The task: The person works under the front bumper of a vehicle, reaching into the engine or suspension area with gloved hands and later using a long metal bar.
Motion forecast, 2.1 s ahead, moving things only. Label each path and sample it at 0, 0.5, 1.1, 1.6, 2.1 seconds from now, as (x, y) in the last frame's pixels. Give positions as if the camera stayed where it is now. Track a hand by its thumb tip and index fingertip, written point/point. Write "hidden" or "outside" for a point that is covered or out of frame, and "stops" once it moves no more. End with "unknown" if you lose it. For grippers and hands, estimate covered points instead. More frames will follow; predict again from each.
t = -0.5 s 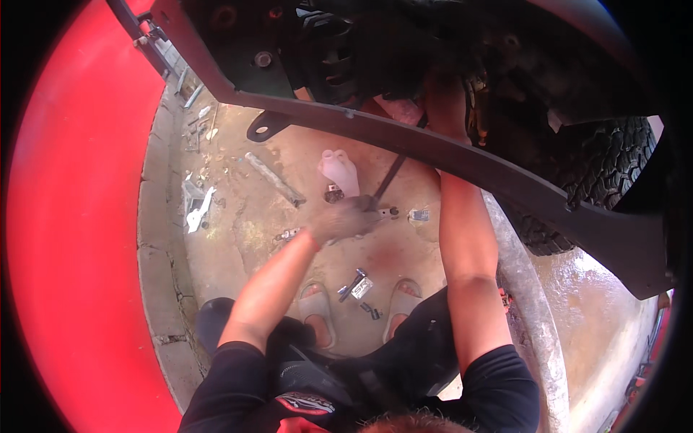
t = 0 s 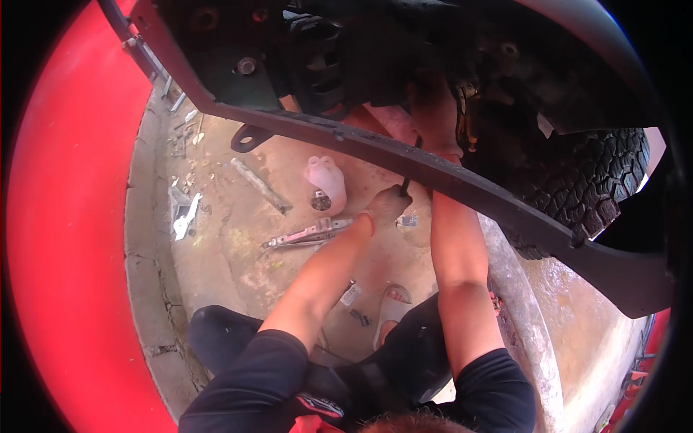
long dark metal wrench bar: (408, 179) (348, 164) (402, 182) (423, 153) (421, 151)
left hand: (398, 192)/(398, 193) (330, 218)/(317, 203) (398, 218)/(390, 214) (424, 183)/(426, 173) (425, 182)/(429, 176)
right hand: (411, 81)/(417, 70) (413, 81)/(412, 74) (428, 84)/(435, 76) (419, 91)/(425, 78) (415, 88)/(422, 72)

